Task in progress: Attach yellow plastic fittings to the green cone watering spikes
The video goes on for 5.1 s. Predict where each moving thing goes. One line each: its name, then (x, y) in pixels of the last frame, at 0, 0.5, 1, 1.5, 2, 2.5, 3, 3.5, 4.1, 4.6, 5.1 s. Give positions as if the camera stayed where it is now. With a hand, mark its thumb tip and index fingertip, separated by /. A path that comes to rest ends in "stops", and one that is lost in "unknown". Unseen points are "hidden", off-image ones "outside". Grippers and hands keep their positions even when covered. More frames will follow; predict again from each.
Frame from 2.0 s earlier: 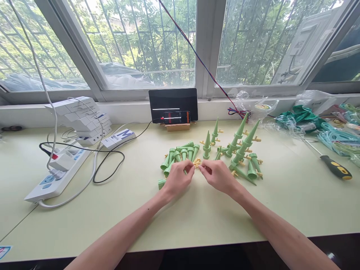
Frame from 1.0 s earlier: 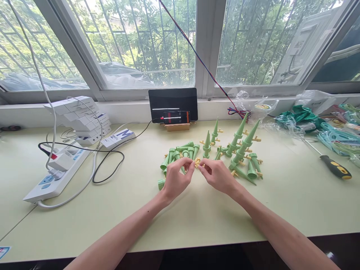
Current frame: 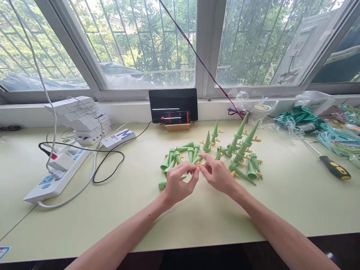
green cone watering spike: (196, 160) (199, 165) (198, 166) (197, 167) (196, 166) (192, 162) (189, 155) (179, 154) (177, 155) (182, 157) (183, 158)
left hand: (197, 171)/(198, 175) (201, 179)/(202, 184) (203, 182)/(203, 188) (199, 174)/(197, 180) (199, 168)/(198, 169) (197, 167)/(198, 168) (195, 163)/(189, 166) (188, 155)/(187, 161) (186, 155)/(186, 161) (192, 159)/(189, 160) (193, 160)/(191, 162)

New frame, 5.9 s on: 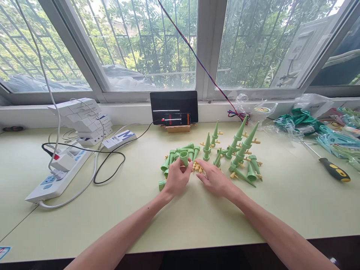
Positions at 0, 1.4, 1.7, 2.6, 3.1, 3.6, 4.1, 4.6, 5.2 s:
green cone watering spike: (184, 160) (187, 161) (188, 161) (191, 163) stops
left hand: (194, 163)/(192, 165) (196, 165)/(194, 167) (197, 165)/(194, 168) (198, 168)/(195, 171) stops
right hand: (199, 174)/(193, 162) (200, 171)/(194, 169) (200, 172)/(194, 169) (201, 169)/(196, 166) (202, 170)/(196, 166) (202, 169)/(198, 171) (202, 169)/(199, 171) (202, 168)/(198, 170) (201, 164)/(197, 166)

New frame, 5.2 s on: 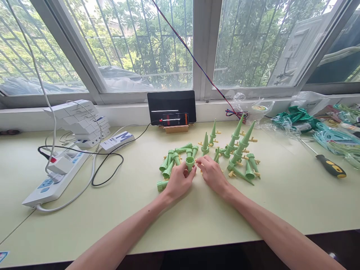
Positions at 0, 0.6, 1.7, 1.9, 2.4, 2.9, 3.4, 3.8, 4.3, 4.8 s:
left hand: (197, 168)/(193, 173) (196, 168)/(190, 175) (199, 170)/(198, 170) (200, 169)/(199, 171) (200, 168)/(198, 174) (187, 157)/(196, 161) (196, 162)/(195, 164) (198, 165)/(191, 170) (199, 168)/(196, 170) (202, 172)/(198, 174)
right hand: (199, 164)/(195, 166) (200, 162)/(195, 164) (204, 159)/(202, 157) (204, 158)/(202, 157) (199, 162)/(199, 159) (202, 160)/(201, 155) (201, 161)/(200, 159) (198, 163)/(198, 162) stops

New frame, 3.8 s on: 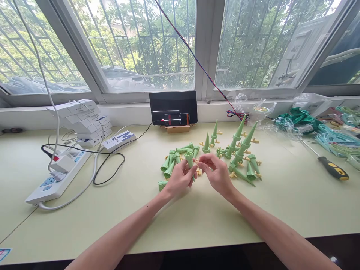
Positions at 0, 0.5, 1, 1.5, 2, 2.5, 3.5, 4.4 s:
left hand: (199, 165)/(192, 170) (201, 168)/(197, 171) (203, 172)/(199, 175) (203, 172)/(201, 174) (203, 172)/(201, 174) (202, 170)/(197, 174) (197, 165)/(194, 157) (198, 166)/(194, 158)
right hand: (199, 163)/(200, 162) (200, 162)/(201, 163) (201, 161)/(202, 163) (203, 160)/(203, 162) (202, 159)/(203, 164) (203, 159)/(202, 165) (200, 161)/(200, 164) (201, 160)/(205, 172)

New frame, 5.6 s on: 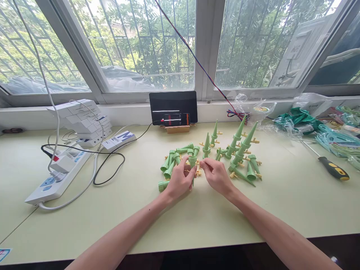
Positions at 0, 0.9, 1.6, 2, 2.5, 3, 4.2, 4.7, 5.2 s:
right hand: (201, 161)/(205, 173) (200, 161)/(200, 167) (201, 162)/(202, 169) (202, 161)/(206, 172) (201, 161)/(206, 173) (199, 162)/(200, 166) (200, 162)/(201, 171) (200, 161)/(204, 174) (200, 161)/(205, 175)

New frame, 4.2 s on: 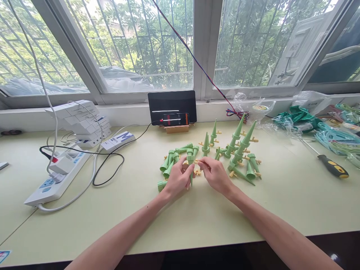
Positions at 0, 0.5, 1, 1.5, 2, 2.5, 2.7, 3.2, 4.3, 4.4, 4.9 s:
right hand: (200, 162)/(200, 171) (199, 161)/(203, 173) (200, 161)/(204, 174) (199, 162)/(198, 167) (200, 162)/(201, 169) (201, 161)/(205, 170) (201, 161)/(206, 171) (200, 161)/(208, 171) (199, 162)/(200, 169) stops

